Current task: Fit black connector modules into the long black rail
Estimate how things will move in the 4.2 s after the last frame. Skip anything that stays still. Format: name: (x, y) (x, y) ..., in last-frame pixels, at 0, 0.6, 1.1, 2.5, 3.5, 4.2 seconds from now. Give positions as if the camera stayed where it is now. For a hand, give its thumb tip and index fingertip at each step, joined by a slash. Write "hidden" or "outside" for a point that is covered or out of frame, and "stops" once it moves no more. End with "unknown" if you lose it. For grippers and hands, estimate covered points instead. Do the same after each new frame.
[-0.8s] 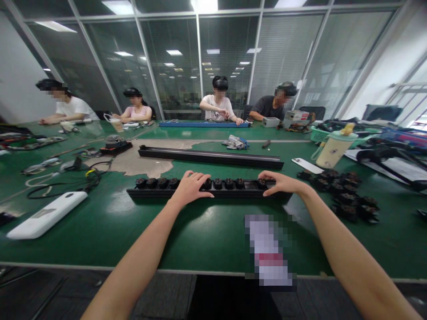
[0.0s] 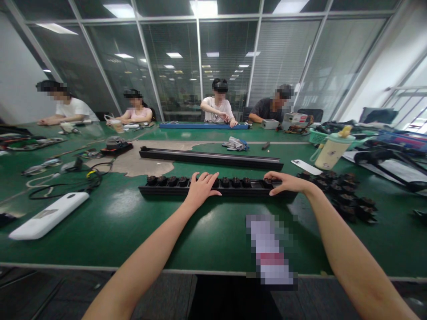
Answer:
left hand: (221, 194)/(219, 175) (214, 185)/(212, 180) stops
right hand: (271, 194)/(264, 182) (264, 183)/(265, 181) (264, 183)/(266, 180) (265, 184)/(271, 180) (268, 183)/(273, 181) (270, 183)/(275, 181)

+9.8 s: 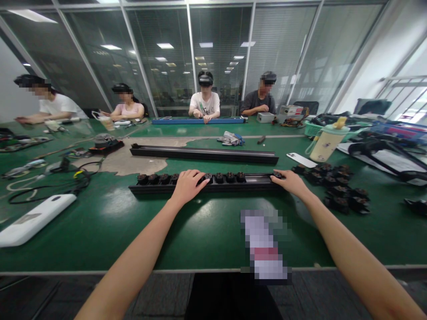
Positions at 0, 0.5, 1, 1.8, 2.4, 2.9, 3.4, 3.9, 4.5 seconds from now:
black connector module: (278, 175) (278, 175) (279, 175) (283, 175) (284, 175) (284, 176) (286, 175) (288, 175) (290, 175)
right hand: (271, 177)/(274, 171) (272, 177)/(274, 172) (274, 177)/(275, 173) (276, 177)/(276, 174) (276, 177)/(282, 179) (277, 177)/(284, 177) unknown

